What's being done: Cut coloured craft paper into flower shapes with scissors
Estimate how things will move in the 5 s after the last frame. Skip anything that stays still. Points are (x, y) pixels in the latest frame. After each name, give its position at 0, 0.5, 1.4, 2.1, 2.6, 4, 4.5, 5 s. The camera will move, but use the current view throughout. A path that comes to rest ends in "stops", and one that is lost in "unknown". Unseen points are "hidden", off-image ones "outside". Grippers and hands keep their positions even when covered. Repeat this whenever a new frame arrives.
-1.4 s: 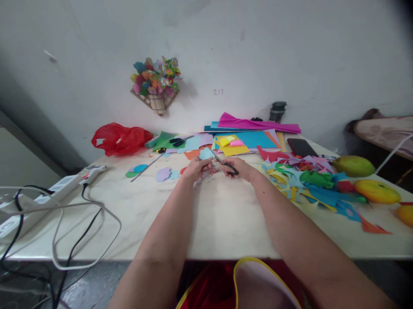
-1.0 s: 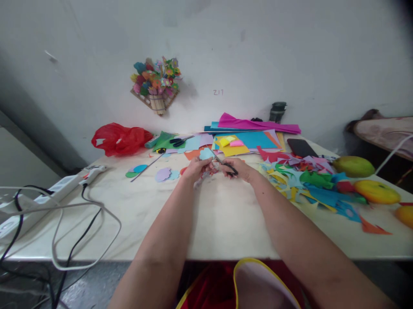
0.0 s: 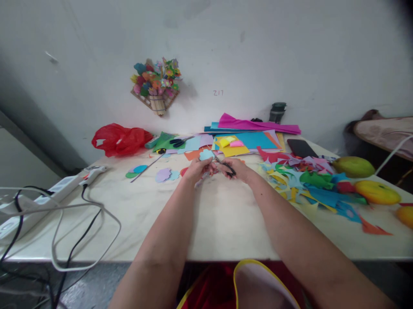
light blue paper flower cutout: (206, 154) (205, 154) (206, 155) (206, 155) (206, 156) (210, 160) stops

